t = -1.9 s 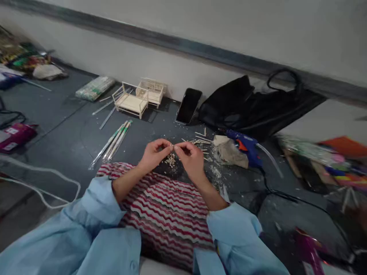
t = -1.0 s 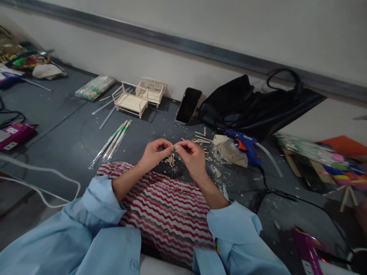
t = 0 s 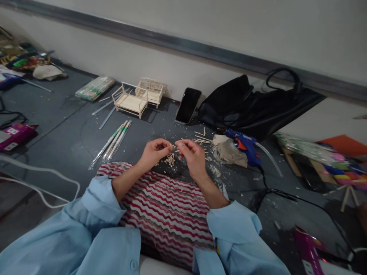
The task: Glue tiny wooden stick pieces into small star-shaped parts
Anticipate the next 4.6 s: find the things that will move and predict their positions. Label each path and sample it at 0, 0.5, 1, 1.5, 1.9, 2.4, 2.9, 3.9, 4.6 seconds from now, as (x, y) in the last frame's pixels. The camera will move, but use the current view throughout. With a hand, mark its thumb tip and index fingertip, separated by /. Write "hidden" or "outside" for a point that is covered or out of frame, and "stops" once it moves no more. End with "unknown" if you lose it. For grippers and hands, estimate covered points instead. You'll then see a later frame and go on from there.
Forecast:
left hand: (175, 147)/(171, 149) (169, 139)/(169, 143) (173, 143)/(171, 143) (173, 143)/(173, 145) (168, 138)/(167, 143) (173, 143)/(173, 149) stops

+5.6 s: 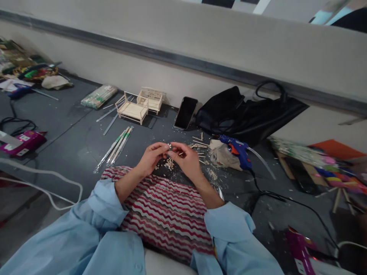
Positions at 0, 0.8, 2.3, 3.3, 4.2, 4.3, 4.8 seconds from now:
tiny wooden star-shaped piece: (170, 146) (178, 153) (198, 191) (191, 185) (176, 166) (178, 167) hidden
left hand: (169, 146)/(168, 148) (176, 153)/(178, 155) (202, 194)/(194, 201) (197, 187)/(190, 191) (176, 165)/(176, 168) (178, 167)/(178, 169) (214, 205)/(218, 193)
right hand: (169, 152)/(170, 145) (229, 180)/(222, 187) (205, 192)/(201, 190) (190, 187)/(188, 184) (303, 201)/(309, 228) (299, 202)/(306, 229) (258, 174)/(253, 194)

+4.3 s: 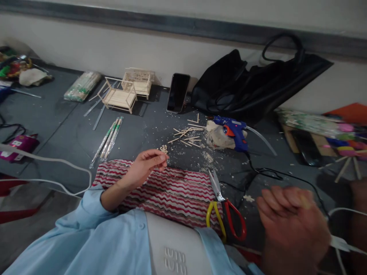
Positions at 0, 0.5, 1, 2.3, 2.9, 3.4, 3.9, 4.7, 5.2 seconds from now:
tiny wooden star-shaped piece: (166, 156) hidden hidden (167, 160) (167, 162) (166, 161) (158, 152) (154, 146) (166, 156)
left hand: (166, 157)/(167, 158) (202, 190)/(209, 178) (194, 179)/(187, 165) (160, 152)/(164, 153) (166, 157)/(163, 165) (166, 161)/(163, 166) (158, 155)/(156, 160) (154, 148)/(152, 151) (164, 159)/(164, 158)
right hand: (292, 184)/(296, 209) (243, 161)/(238, 181) (209, 153)/(207, 173) (168, 160)/(169, 161) (164, 166)/(163, 162) (170, 161)/(170, 167) (233, 150)/(234, 159) (215, 177)/(211, 170) (192, 172)/(188, 169)

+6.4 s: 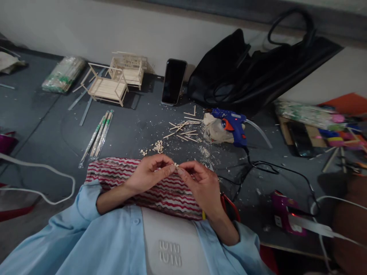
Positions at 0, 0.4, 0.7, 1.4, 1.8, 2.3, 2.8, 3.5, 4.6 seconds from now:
tiny wooden star-shaped piece: (176, 166) (172, 162) (175, 161) (173, 160) (172, 162) (172, 159) (169, 154) (171, 160) (168, 155)
left hand: (177, 166)/(174, 169) (175, 161)/(170, 163) (177, 161)/(174, 163) (175, 161)/(172, 163) (174, 162)/(171, 165) (172, 158)/(170, 161) (168, 153)/(167, 153) (170, 159)/(168, 162) (167, 153)/(167, 156)
right hand: (179, 168)/(178, 170) (190, 166)/(188, 162) (192, 163)/(189, 157) (175, 161)/(175, 161) (174, 161)/(172, 163) (178, 159)/(175, 155) (189, 160)/(187, 153) (173, 160)/(171, 161) (171, 159)/(170, 155)

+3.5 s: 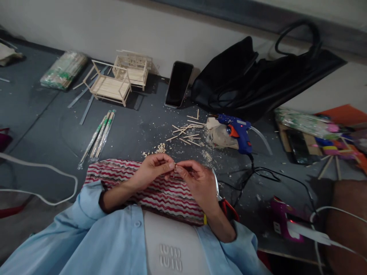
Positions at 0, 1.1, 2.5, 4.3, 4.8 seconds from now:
tiny wooden star-shaped piece: (175, 165) (173, 160) (170, 155) (161, 145) (162, 145)
blue hot glue gun: (237, 127) (237, 127) (237, 127) (194, 158) (193, 158)
left hand: (175, 164)/(172, 167) (172, 158)/(171, 160) (169, 156)/(169, 154) (161, 145)/(157, 144) (161, 146)/(158, 145)
right hand: (177, 166)/(175, 166) (175, 164)/(174, 160) (264, 148)/(272, 142) (187, 166)/(196, 154) (187, 165)/(195, 154)

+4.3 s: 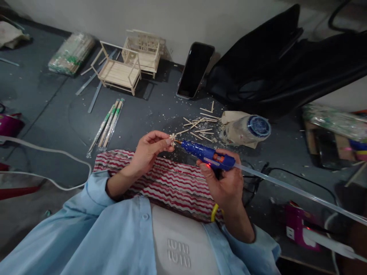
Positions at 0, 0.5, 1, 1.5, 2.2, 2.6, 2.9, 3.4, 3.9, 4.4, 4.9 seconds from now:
tiny wooden star-shaped piece: (173, 139) (173, 139) (174, 140) (174, 140) (174, 139) (174, 139) (174, 139) (180, 147) (189, 162) (188, 159) (179, 146)
blue hot glue gun: (210, 156) (208, 155) (208, 156) (210, 155) (210, 154) (208, 155) (208, 155) (221, 147) (207, 150) (210, 151) hidden
left hand: (173, 139)/(168, 138) (173, 140)/(169, 138) (174, 142)/(169, 140) (174, 142)/(170, 140) (173, 141)/(169, 139) (173, 141)/(169, 139) (173, 141)/(169, 140) (177, 150)/(176, 150) (179, 167)/(184, 167) (189, 160)/(183, 163) (179, 145)/(175, 150)
right hand: (200, 163)/(210, 151) (201, 162)/(210, 152) (201, 162)/(210, 152) (202, 161)/(211, 151) (203, 160)/(212, 150) (202, 161)/(211, 151) (201, 161)/(210, 151) (207, 153)/(213, 152) (193, 157)/(198, 152) (193, 155)/(202, 151) unknown

